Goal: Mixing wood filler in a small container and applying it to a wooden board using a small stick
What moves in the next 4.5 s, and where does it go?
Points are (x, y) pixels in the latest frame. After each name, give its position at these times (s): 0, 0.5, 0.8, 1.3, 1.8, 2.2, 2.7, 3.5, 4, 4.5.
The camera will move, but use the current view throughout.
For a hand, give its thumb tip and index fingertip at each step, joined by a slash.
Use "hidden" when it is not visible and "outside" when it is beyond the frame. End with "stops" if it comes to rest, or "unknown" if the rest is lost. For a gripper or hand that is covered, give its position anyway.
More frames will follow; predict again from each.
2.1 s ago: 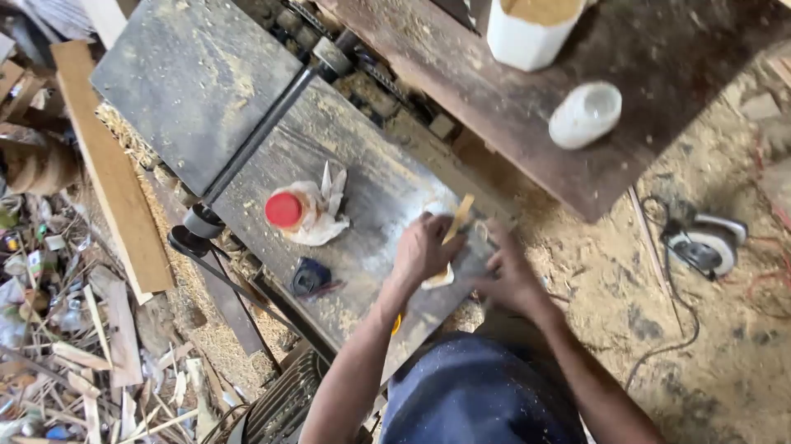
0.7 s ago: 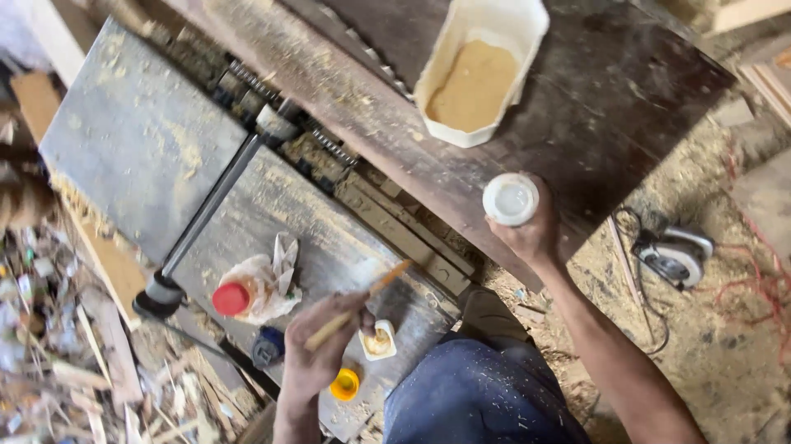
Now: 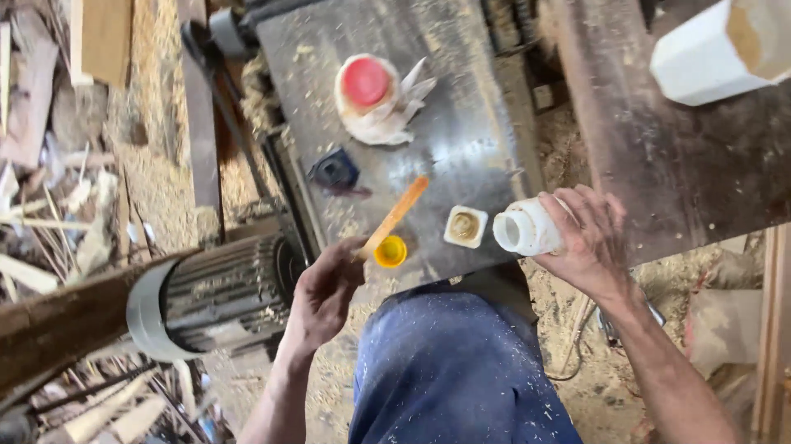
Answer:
thin wooden stirring stick: (391, 222) (385, 251) (393, 252) (403, 251) (438, 260) (450, 257) (426, 255) (412, 268) (414, 272) (420, 271)
white plastic bottle: (534, 227) (511, 237) (501, 237) (508, 235) (492, 244) (491, 247) (500, 237) stops
left hand: (355, 269)/(365, 242) (364, 284)/(370, 269) (366, 281)/(375, 263) (382, 278)/(387, 258) (427, 283)/(438, 251) (440, 280)/(450, 252) (413, 284)/(423, 254) (399, 298)/(409, 270) (404, 298)/(404, 286) (409, 296)/(404, 285)
right hand: (529, 256)/(547, 196) (534, 261)/(515, 210) (532, 264)/(500, 204) (538, 270)/(508, 202) (525, 279)/(500, 210) (516, 276)/(510, 212) (518, 260)/(511, 211) (543, 254)/(509, 225) (543, 253)/(504, 223) (538, 250)/(501, 226)

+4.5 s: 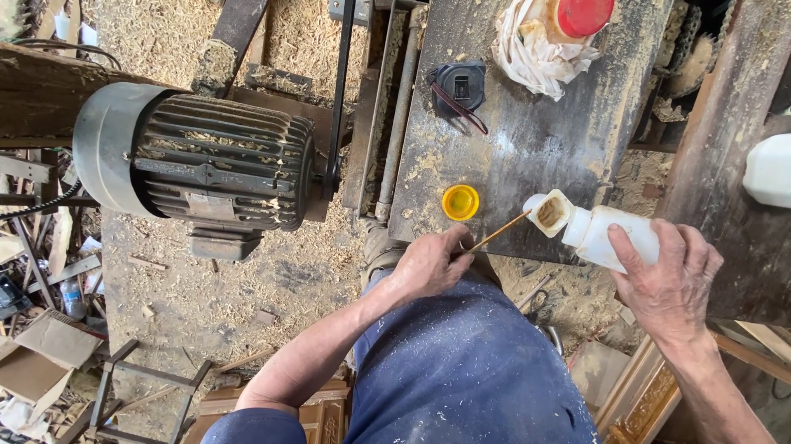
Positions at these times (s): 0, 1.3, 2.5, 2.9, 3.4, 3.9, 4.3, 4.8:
thin wooden stirring stick: (492, 236) (488, 236) (490, 235) (493, 230) (510, 231) (510, 231) (520, 229) (532, 231)
left hand: (469, 255)/(464, 242) (467, 256)/(467, 245) (467, 255)/(468, 246) (469, 252)/(473, 244) (484, 251)/(491, 236) (485, 248)/(495, 226) (491, 251)/(511, 226) (507, 255)/(525, 226)
right hand: (612, 265)/(617, 229) (618, 271)/(620, 227) (624, 261)/(612, 223) (611, 269)/(625, 222) (612, 264)/(626, 221) (609, 265)/(622, 220) (610, 264)/(622, 222) (594, 270)/(621, 230)

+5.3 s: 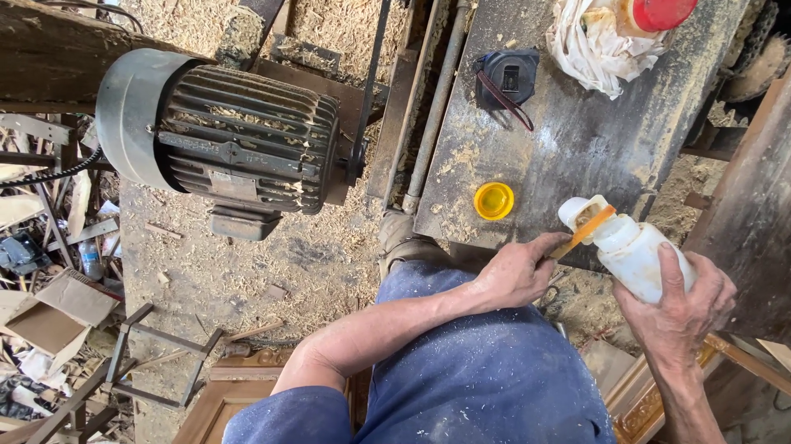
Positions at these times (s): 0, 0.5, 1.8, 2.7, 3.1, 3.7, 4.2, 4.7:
thin wooden stirring stick: (575, 239) (579, 242) (597, 229) (659, 208) stops
white plastic bottle: (643, 259) (640, 259) (699, 275) (640, 313) (653, 314) (646, 306) (651, 301) (681, 282)
yellow bottle cap: (493, 201) (493, 201) (493, 201) (493, 201) (493, 201) (661, 305) (658, 273) (649, 231)
left hand: (548, 261)/(569, 236) (554, 263)/(570, 237) (545, 254)/(566, 233) (546, 185)/(563, 184) (500, 222)/(512, 173) (690, 338)/(755, 326) (715, 339)/(753, 288) (748, 303)/(738, 255)
right hand: (624, 275)/(663, 248) (621, 268)/(660, 249) (649, 283)/(751, 283) (602, 319)/(677, 315) (611, 319)/(698, 309) (601, 314)/(693, 300) (615, 309)/(701, 300) (650, 286)/(734, 288)

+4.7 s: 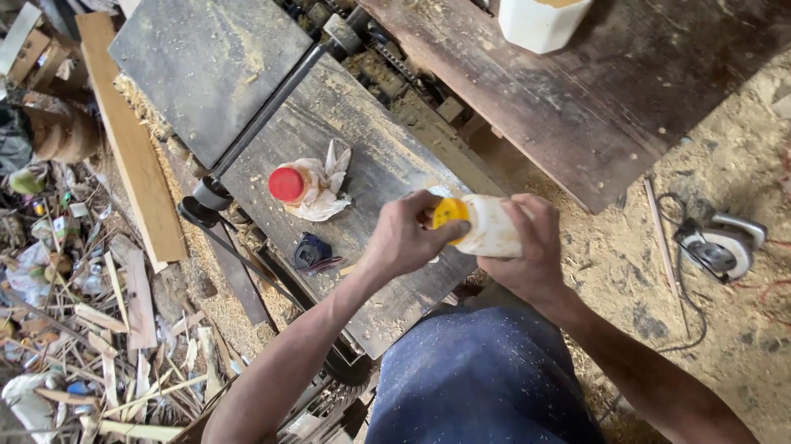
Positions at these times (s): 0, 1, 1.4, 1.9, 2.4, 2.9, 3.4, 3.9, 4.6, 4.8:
thin wooden stirring stick: (349, 269) (349, 269) (349, 269) (349, 269) (349, 269) (381, 248) (382, 260) stops
white plastic bottle: (491, 227) (614, 91) stops
yellow bottle cap: (451, 220) (649, 70) stops
glue jar wrapped in a plastic bag: (311, 190) (316, 172) (471, 167) (480, 188) (512, 157) (521, 239) (496, 253) (493, 252) (487, 245) (477, 220)
red jar lid: (285, 185) (295, 173) (435, 161) (446, 200) (374, 180) (359, 203) stops
left hand: (467, 235)/(444, 212) (325, 183)/(279, 139) (470, 206)/(458, 120) (460, 227)/(449, 165) (387, 184)/(366, 170) (390, 269)/(382, 244) (394, 276)/(398, 268) (402, 280)/(403, 268) (402, 283)/(404, 268) (404, 287)/(404, 271)
right hand: (488, 246)/(502, 203) (609, 136)/(676, 103) (461, 209)/(484, 120) (468, 209)/(487, 151) (500, 173)/(532, 114) (520, 265)/(526, 202) (504, 279)/(494, 222) (500, 281)/(493, 218) (481, 277)/(479, 213) (457, 259)/(453, 206)

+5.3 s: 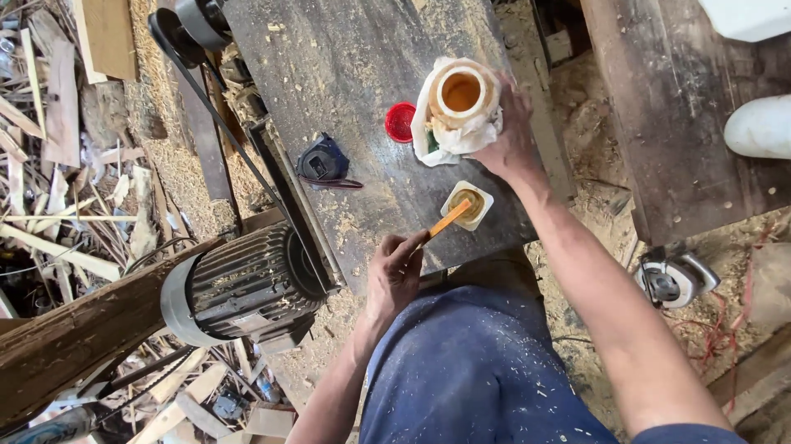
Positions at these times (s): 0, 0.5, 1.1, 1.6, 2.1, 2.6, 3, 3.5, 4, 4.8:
thin wooden stirring stick: (436, 228) (446, 218) (438, 228) (442, 230) (389, 252) (357, 265) (368, 257) (364, 267) (370, 269) (366, 278)
glue jar wrapped in a plastic bag: (460, 107) (471, 117) (471, 117) (471, 117) (471, 117) (473, 97) (586, 154) (553, 209) (532, 217) (528, 219)
left hand: (421, 251)/(425, 234) (424, 244)/(444, 226) (408, 269)/(423, 236) (404, 254)/(429, 233) (368, 280)/(376, 254) (356, 296)/(354, 283) (369, 275)/(380, 262) (377, 274)/(385, 259) (385, 276)/(392, 259) (382, 278)/(394, 266)
right hand: (445, 135)/(477, 77) (447, 234)/(482, 173) (449, 213)/(469, 184) (449, 216)/(470, 179) (478, 230)/(494, 178) (455, 121)/(490, 54) (591, 188)/(593, 104) (567, 255)/(548, 175) (551, 266)/(515, 187) (554, 267)/(508, 188)

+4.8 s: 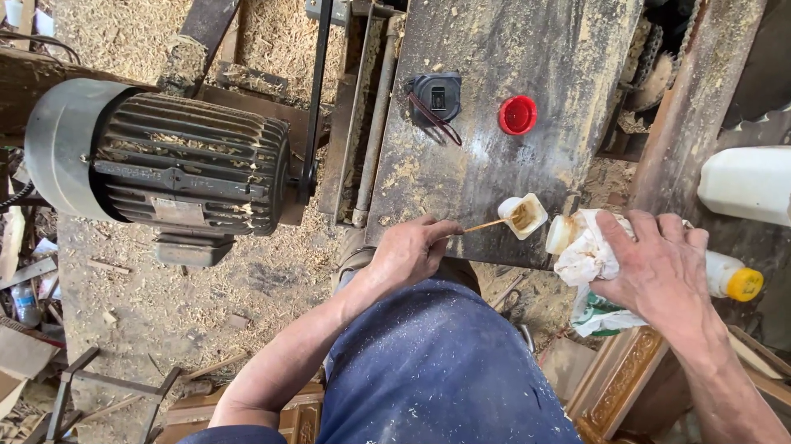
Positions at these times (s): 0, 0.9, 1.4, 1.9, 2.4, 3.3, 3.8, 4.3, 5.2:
thin wooden stirring stick: (472, 229) (475, 228) (474, 229) (475, 230) (474, 230) (471, 229) (472, 230) (471, 230) (518, 233)
glue jar wrapped in a plastic bag: (593, 248) (596, 248) (595, 250) (594, 249) (594, 249) (593, 247) (592, 247) (592, 245) (552, 254)
left hand: (443, 236)/(461, 231) (440, 241)/(463, 226) (441, 240)/(463, 229) (446, 239)/(463, 229) (442, 241)/(461, 228) (438, 237)/(458, 228) (441, 238)/(459, 230) (440, 239)/(459, 231) (493, 256)/(510, 239)
right hand: (591, 293)/(607, 217) (600, 298)/(610, 217) (599, 297)/(610, 218) (602, 297)/(609, 218) (604, 297)/(609, 214) (604, 299)/(604, 214) (604, 299)/(603, 214) (600, 294)/(605, 211) (522, 282)/(581, 241)

